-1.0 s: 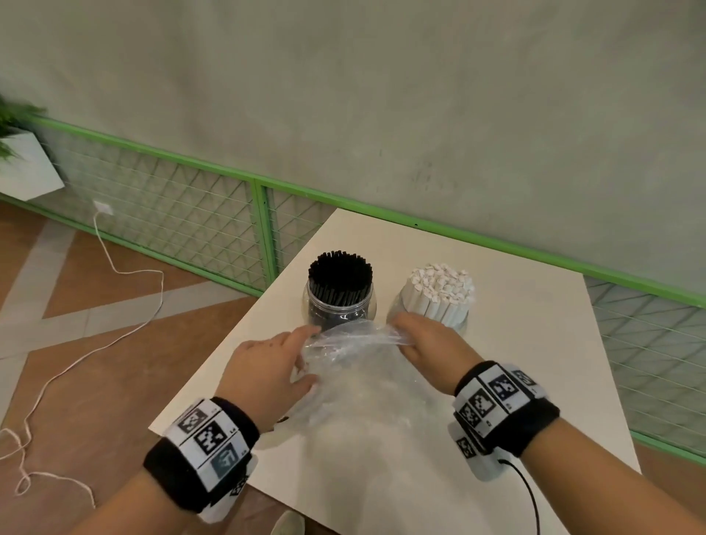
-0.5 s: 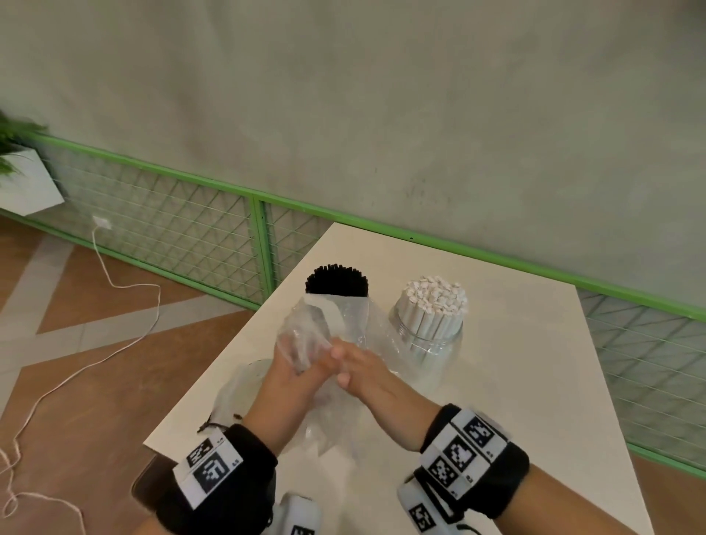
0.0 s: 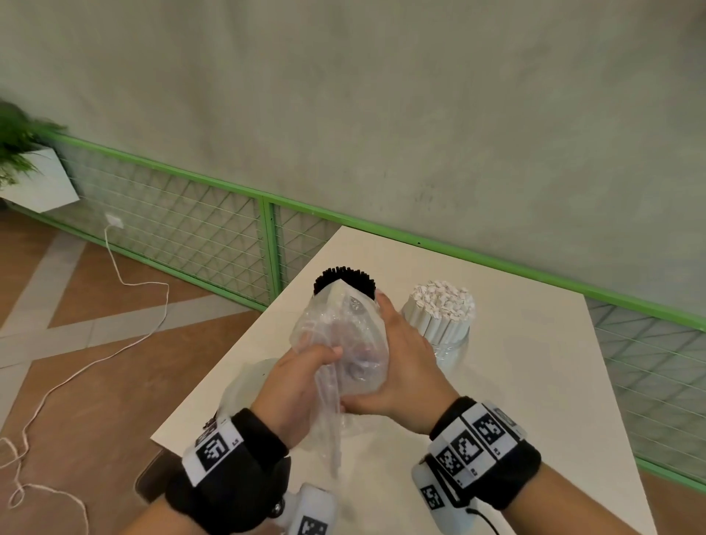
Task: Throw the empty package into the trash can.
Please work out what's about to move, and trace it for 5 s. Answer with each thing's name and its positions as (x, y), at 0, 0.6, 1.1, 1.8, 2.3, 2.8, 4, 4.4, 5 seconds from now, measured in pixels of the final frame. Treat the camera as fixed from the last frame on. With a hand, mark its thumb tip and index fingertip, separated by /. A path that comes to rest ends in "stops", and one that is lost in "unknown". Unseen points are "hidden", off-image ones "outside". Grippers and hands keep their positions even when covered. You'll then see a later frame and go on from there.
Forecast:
clear empty plastic package: (342, 342) (365, 368) (340, 339) (362, 319) hidden hidden hidden hidden (149, 521)
left hand: (348, 353)/(362, 336) (395, 437)/(356, 314) (361, 358)/(344, 307) (377, 320)/(364, 278) unknown
right hand: (334, 402)/(377, 289) (371, 362)/(376, 362) (360, 362)/(348, 327) (379, 344)/(380, 312) unknown

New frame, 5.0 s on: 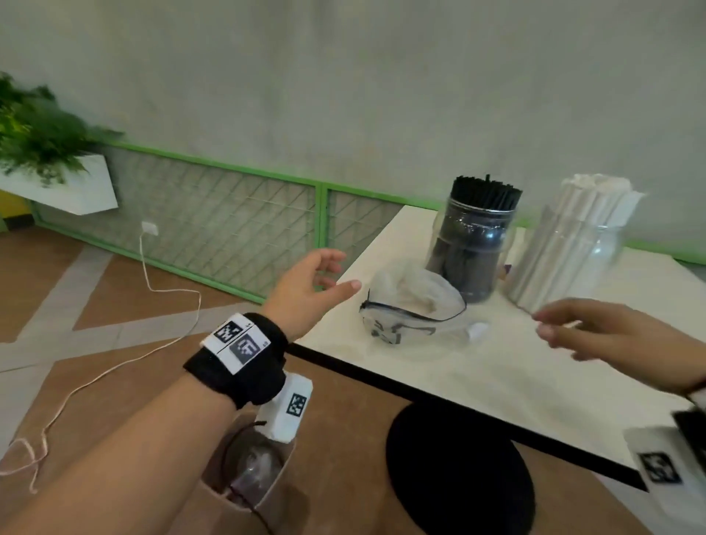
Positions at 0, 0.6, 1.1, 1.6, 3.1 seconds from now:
translucent plastic package with black trim: (414, 303) (423, 320) (436, 318) (430, 281) hidden

